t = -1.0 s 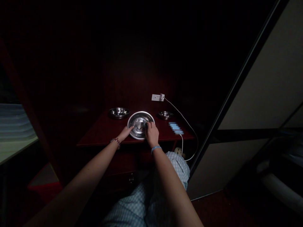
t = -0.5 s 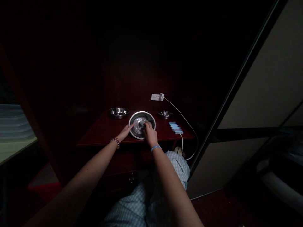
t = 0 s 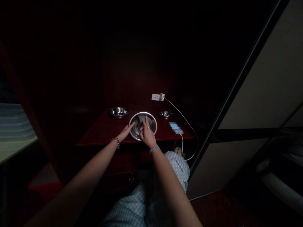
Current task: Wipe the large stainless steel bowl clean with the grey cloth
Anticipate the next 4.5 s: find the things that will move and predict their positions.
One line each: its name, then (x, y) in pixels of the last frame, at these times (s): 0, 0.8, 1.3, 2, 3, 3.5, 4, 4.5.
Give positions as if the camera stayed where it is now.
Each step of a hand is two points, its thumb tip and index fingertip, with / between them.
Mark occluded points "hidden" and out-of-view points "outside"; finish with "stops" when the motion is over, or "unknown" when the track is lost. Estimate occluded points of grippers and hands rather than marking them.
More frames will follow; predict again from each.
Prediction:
grey cloth: (144, 120) (144, 122) (141, 123) (136, 131) (143, 131) (154, 121) (156, 123) (158, 123)
right hand: (142, 131)/(142, 118) (144, 132)/(144, 120) (142, 134)/(141, 120) (139, 135)/(134, 129) (142, 131)/(142, 130) (155, 123)/(154, 120) (158, 125)/(158, 124) (158, 123)/(158, 122)

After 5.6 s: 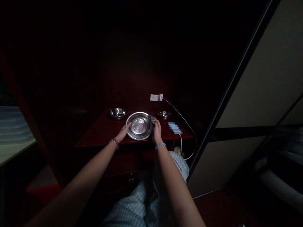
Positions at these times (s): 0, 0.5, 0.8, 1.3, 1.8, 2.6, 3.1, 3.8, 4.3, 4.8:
grey cloth: (152, 120) (149, 122) (149, 122) (149, 123) (148, 122) (150, 125) stops
right hand: (154, 122)/(151, 122) (149, 126)/(146, 126) (148, 127)/(145, 127) (147, 126)/(144, 126) (146, 124)/(150, 118) (152, 123)/(152, 120) (150, 126)/(154, 122) (148, 129)/(152, 129) stops

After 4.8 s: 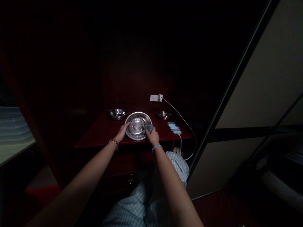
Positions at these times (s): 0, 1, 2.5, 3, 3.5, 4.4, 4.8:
left hand: (131, 121)/(133, 123) (130, 121)/(132, 122) (138, 130)/(138, 127) (136, 129)/(136, 127) unknown

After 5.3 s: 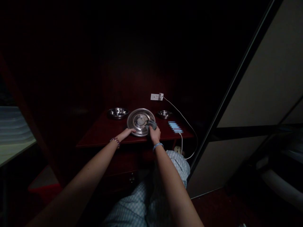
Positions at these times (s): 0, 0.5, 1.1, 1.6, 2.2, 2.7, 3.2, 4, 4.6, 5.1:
left hand: (136, 130)/(137, 131) (135, 131)/(136, 131) (137, 126)/(137, 124) (142, 132)/(141, 128) (138, 130)/(139, 130) (137, 128)/(138, 128) (136, 129)/(137, 132) (137, 128)/(138, 128) (142, 132)/(141, 128) (139, 130)/(140, 129)
right hand: (150, 126)/(151, 125) (152, 125)/(154, 123) (151, 126)/(153, 124) (150, 126)/(152, 125) (147, 127)/(149, 126) (144, 128)/(146, 130) (147, 127)/(147, 128) (151, 126)/(152, 126) stops

